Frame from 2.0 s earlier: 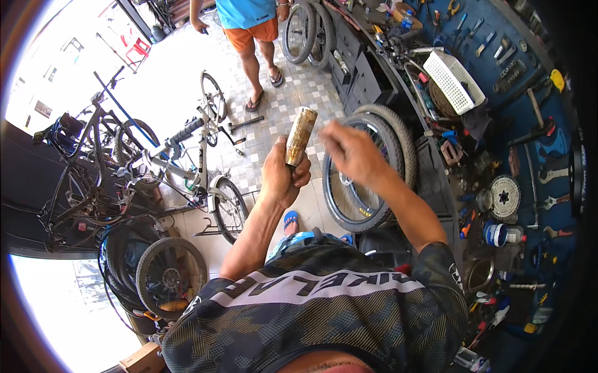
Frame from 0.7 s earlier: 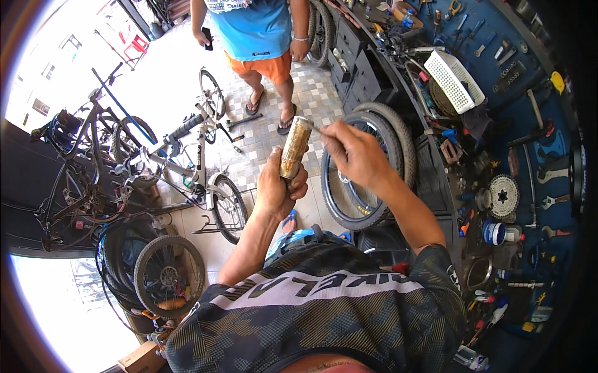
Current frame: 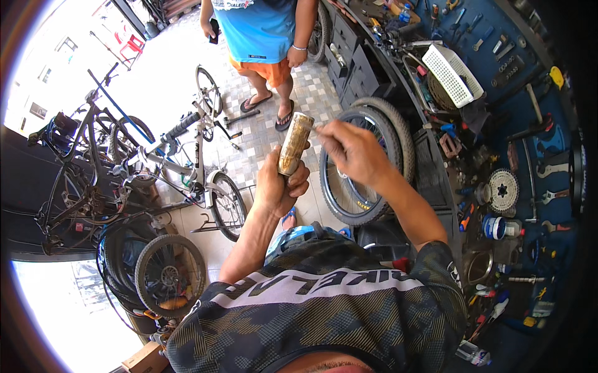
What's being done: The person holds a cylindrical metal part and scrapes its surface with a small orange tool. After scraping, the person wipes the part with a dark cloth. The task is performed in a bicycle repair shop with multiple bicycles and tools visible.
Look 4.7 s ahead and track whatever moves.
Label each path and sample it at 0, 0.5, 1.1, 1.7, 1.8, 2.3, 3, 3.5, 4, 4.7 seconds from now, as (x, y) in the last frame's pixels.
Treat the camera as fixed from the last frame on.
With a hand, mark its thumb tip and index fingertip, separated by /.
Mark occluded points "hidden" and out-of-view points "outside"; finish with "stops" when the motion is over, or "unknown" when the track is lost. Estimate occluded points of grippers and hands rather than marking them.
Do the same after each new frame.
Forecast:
rusty metal cylinder: (295, 144) (290, 146) (262, 197) (244, 265) (238, 274) (225, 278) (234, 263) (238, 250) (307, 189) (256, 137)
purple-handled scissors: (321, 133) (312, 143) (313, 138) (274, 258) (265, 265) (252, 275) (264, 262) (274, 259) (334, 214) (288, 142)
left hand: (278, 143)/(307, 145) (273, 148)/(301, 147) (245, 209)/(265, 205) (259, 275)/(246, 270) (259, 299)/(248, 299) (270, 362)/(267, 369) (270, 368)/outside (254, 269)/(253, 261) (302, 210)/(310, 204) (267, 158)/(262, 150)
right hand: (321, 142)/(322, 133) (313, 148)/(314, 139) (306, 139)/(305, 139) (245, 266)/(242, 257) (239, 275)/(236, 267) (226, 279)/(227, 273) (234, 263)/(235, 259) (240, 252)/(237, 242) (312, 192)/(305, 180) (267, 141)/(272, 123)

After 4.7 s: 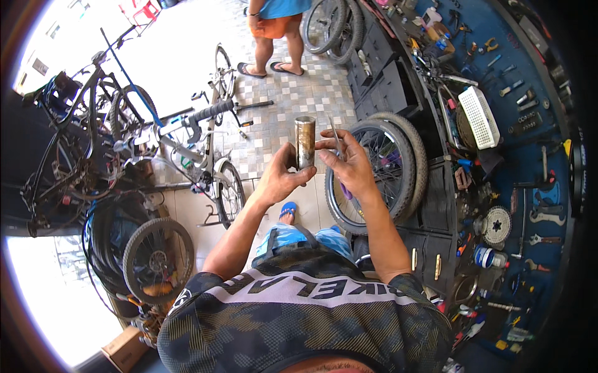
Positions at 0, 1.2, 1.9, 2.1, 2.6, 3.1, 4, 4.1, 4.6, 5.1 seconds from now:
rusty metal cylinder: (305, 144) (296, 122) (307, 143) (306, 144) (318, 141) (360, 164) (413, 172) (416, 168) (395, 154) (359, 132)
purple-handled scissors: (340, 157) (317, 154) (339, 149) (334, 156) (348, 158) (466, 204) (470, 241) (466, 236) stops
orange and blue utility knife: (462, 248) (462, 248) (462, 248) (462, 248) (462, 248) (462, 248) (462, 248) (462, 248) (474, 250) (489, 175)
left hand: (316, 169)/(307, 158) (276, 118)/(310, 124) (289, 133)/(312, 149) (290, 134)/(311, 148) (302, 128)/(325, 144) (356, 147)/(365, 169) (417, 176)/(405, 175) (420, 176)/(407, 173) (398, 161)/(388, 159) (354, 135)/(359, 140)
right hand: (321, 152)/(324, 132) (315, 157)/(312, 144) (328, 151)/(336, 145) (321, 158)/(331, 153) (333, 163)/(339, 160) (436, 195)/(441, 196) (459, 237)/(461, 243) (456, 234)/(458, 240) (467, 241)/(469, 242) (466, 185)/(475, 172)

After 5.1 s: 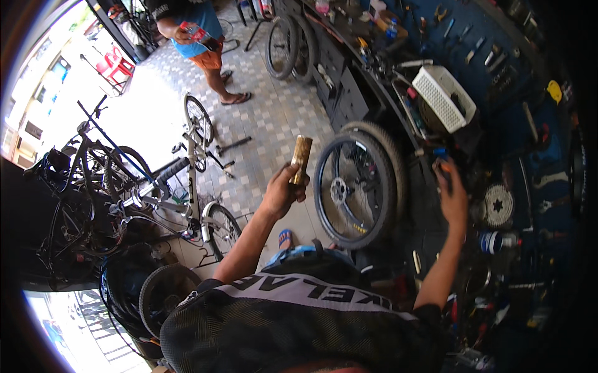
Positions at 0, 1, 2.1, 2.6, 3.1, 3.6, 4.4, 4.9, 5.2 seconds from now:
rusty metal cylinder: (300, 160) (239, 174) (241, 172) (240, 174) (240, 180) stops
orange and blue utility knife: (444, 170) (254, 172) (235, 176) (224, 185) (228, 185) (225, 195) (219, 196) (220, 197) (227, 183)
left hand: (294, 165)/(304, 168) (230, 178)/(249, 174) (252, 190)/(250, 176) (248, 192)/(246, 178) (249, 200)/(249, 183) (245, 203)/(247, 184) stops
right hand: (441, 178)/(449, 160) (292, 169)/(284, 170) (270, 175)/(266, 152) (255, 191)/(248, 177) (262, 186)/(255, 172) (257, 199)/(247, 186) (257, 198)/(247, 185) (257, 201)/(246, 188) (260, 191)/(251, 178)

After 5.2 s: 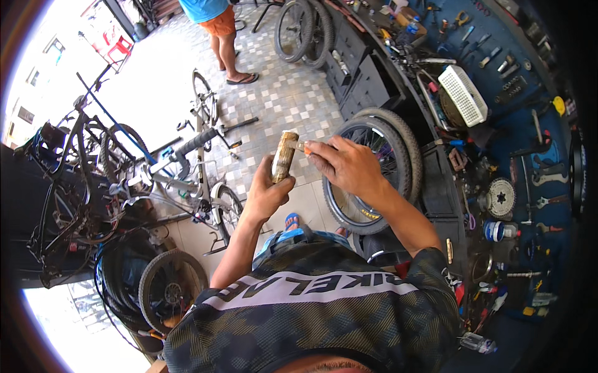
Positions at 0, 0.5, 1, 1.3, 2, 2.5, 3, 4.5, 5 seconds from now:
rusty metal cylinder: (284, 157) (290, 155) (293, 153) (292, 153) (294, 152) (293, 153) (295, 153) (297, 157) (299, 157)
orange and blue utility knife: (311, 150) (313, 158) (309, 168) (317, 151) (320, 151) (324, 147) (317, 160) (320, 158) (319, 162)
left hand: (293, 178)/(286, 162) (299, 176)/(294, 158) (300, 178)/(299, 158) (300, 178)/(300, 158) (298, 179)/(302, 163) (298, 180)/(302, 162) (295, 176)/(305, 162) (304, 182)/(295, 163) (301, 179)/(291, 160)
right hand: (312, 167)/(305, 152) (317, 166)/(310, 152) (314, 181)/(306, 167) (322, 167)/(314, 152) (324, 164)/(318, 148) (327, 161)/(321, 144) (323, 165)/(319, 149) (325, 169)/(320, 153) (325, 172)/(318, 156)

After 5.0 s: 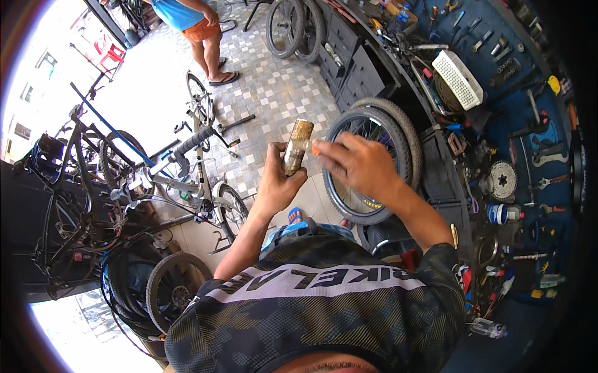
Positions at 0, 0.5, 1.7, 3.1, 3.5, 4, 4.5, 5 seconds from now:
orange and blue utility knife: (318, 150) (320, 138) (310, 156) (309, 153) (307, 155) (313, 141) (313, 147) (312, 146)
left hand: (301, 169)/(289, 151) (295, 170)/(282, 149) (293, 172)/(278, 152) (291, 176)/(276, 154) (289, 171)/(274, 148) stops
right hand: (324, 159)/(316, 144) (323, 151)/(317, 134) (316, 167)/(308, 150) (318, 163)/(309, 146) (315, 168)/(306, 155) (316, 160)/(308, 145) (316, 159)/(311, 143) (317, 157)/(312, 140)

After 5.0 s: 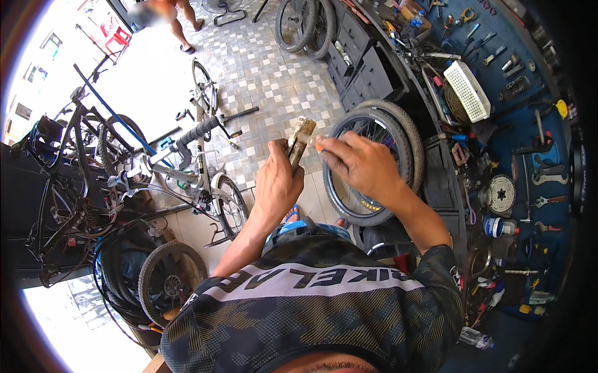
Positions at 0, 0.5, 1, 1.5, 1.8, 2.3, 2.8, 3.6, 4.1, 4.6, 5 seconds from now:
orange and blue utility knife: (321, 146) (324, 139) (326, 136) (321, 146) (322, 146) (319, 148) (318, 148) (325, 134) (324, 142) (321, 143) (326, 134)
left hand: (295, 166)/(284, 143) (295, 166)/(284, 143) (295, 167)/(284, 144) (297, 167)/(284, 145) (298, 168)/(286, 146) (299, 166)/(286, 147) (303, 165)/(291, 148) (305, 165)/(299, 148) (305, 163)/(300, 146) (306, 163)/(298, 147) (307, 163)/(296, 150)

